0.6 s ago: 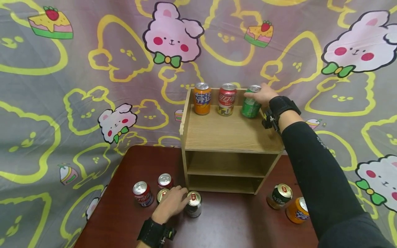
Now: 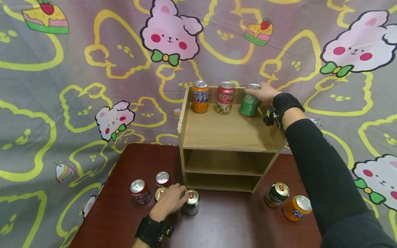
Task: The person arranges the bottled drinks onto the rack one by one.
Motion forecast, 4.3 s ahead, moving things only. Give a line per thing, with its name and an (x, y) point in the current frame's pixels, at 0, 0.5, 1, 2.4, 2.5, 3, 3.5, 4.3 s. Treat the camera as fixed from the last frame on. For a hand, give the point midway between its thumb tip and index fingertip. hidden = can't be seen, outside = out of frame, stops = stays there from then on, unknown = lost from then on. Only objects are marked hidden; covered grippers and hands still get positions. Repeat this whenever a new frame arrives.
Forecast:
left hand: (187, 195) (185, 194) (181, 193) (167, 188) (166, 188) (165, 189) (162, 187) (143, 186)
right hand: (252, 86) (253, 86) (255, 85) (251, 153) (251, 159) (252, 187) (259, 200) (260, 212)

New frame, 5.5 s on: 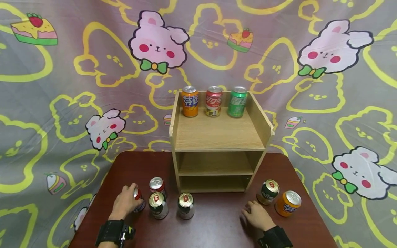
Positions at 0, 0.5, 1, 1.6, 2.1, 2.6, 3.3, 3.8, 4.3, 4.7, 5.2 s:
red Coca-Cola can: (138, 200) (135, 198) (138, 194) (160, 194) (182, 190) (191, 170) (194, 148) (192, 134) (192, 132) (191, 129) (192, 129)
left hand: (138, 196) (136, 193) (141, 190) (163, 191) (185, 183) (194, 161) (201, 140) (201, 128) (201, 124) (202, 121) (202, 119)

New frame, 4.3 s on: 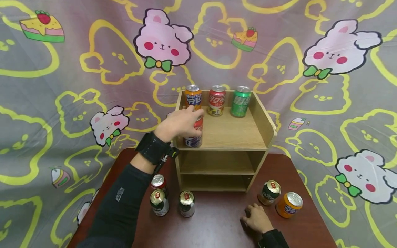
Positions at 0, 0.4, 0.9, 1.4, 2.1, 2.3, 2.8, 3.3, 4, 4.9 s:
red Coca-Cola can: (194, 131) (194, 128) (194, 127) (193, 127) (193, 123) (194, 122) (195, 121) (194, 119) stops
left hand: (204, 124) (204, 120) (205, 118) (205, 116) (205, 115) (205, 114) (205, 114) (205, 111) (204, 109) (203, 108)

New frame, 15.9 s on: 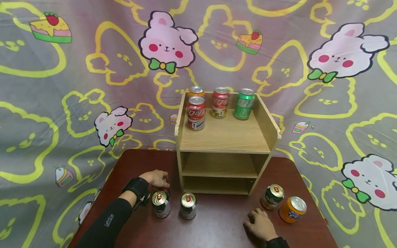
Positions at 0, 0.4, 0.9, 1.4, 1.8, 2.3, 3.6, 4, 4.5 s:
red Coca-Cola can: (164, 187) (164, 186) (165, 185) (164, 183) (164, 182) (161, 181) (165, 182) (168, 186) (175, 186)
left hand: (167, 185) (167, 186) (168, 186) (167, 186) (166, 184) (162, 181) (167, 181) (170, 185) (179, 184)

